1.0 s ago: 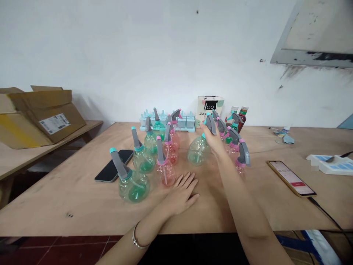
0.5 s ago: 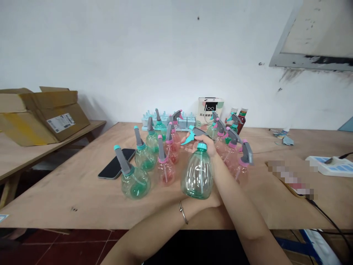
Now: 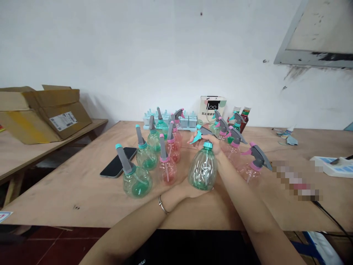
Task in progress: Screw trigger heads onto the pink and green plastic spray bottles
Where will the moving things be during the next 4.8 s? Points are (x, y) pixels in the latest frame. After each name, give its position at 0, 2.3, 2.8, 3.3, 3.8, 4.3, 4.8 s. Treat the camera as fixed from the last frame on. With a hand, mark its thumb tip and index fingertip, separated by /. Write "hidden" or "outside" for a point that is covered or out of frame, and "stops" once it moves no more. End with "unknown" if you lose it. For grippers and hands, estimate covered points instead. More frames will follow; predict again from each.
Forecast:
green spray bottle: (203, 165) (201, 176) (232, 214) (245, 165) (250, 145) stops
right hand: (202, 136)/(197, 135) (204, 144)/(200, 145) (226, 170)/(222, 164) unknown

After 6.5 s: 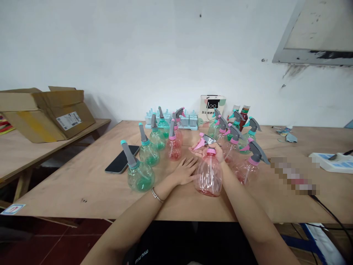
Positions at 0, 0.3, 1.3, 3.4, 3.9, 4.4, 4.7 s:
pink spray bottle: (209, 172) (209, 173) (210, 180) (265, 153) (263, 151) (262, 148) (262, 148)
right hand: (208, 146)/(201, 143) (209, 148)/(205, 149) (210, 154)/(209, 154) (266, 138)/(265, 139) (265, 139)/(265, 137) (218, 172)/(223, 152) (170, 142)/(181, 128)

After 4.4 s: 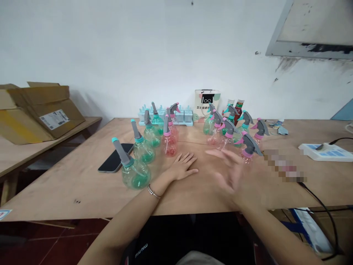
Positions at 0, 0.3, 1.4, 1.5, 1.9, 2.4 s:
pink spray bottle: (169, 142) (169, 142) (198, 156) (202, 161) (199, 165) (196, 171)
right hand: (212, 165)/(217, 145) (164, 139)/(175, 124) (208, 133)/(202, 122) (209, 138)/(202, 129) (206, 146)/(204, 141) (202, 151)/(199, 146)

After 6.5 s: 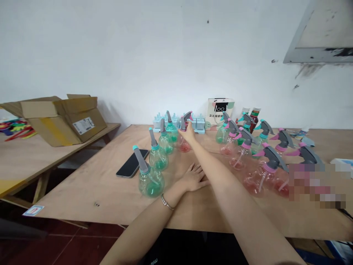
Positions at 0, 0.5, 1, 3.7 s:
pink spray bottle: (185, 141) (197, 145) (214, 172) (208, 138)
right hand: (179, 130)/(184, 122) (201, 126)/(198, 122) (212, 148)/(206, 143) (206, 124)/(207, 125)

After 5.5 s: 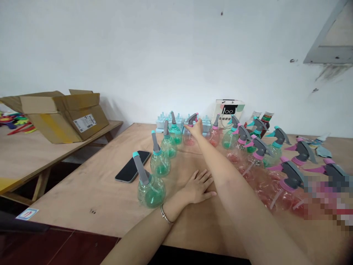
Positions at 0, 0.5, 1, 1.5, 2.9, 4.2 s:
pink spray bottle: hidden (198, 139) (224, 180) (229, 203) (227, 218) (225, 160)

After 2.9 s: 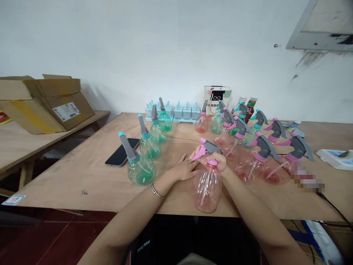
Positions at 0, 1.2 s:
pink spray bottle: (208, 185) (209, 139)
right hand: (205, 156)/(199, 156) (214, 116)/(212, 118)

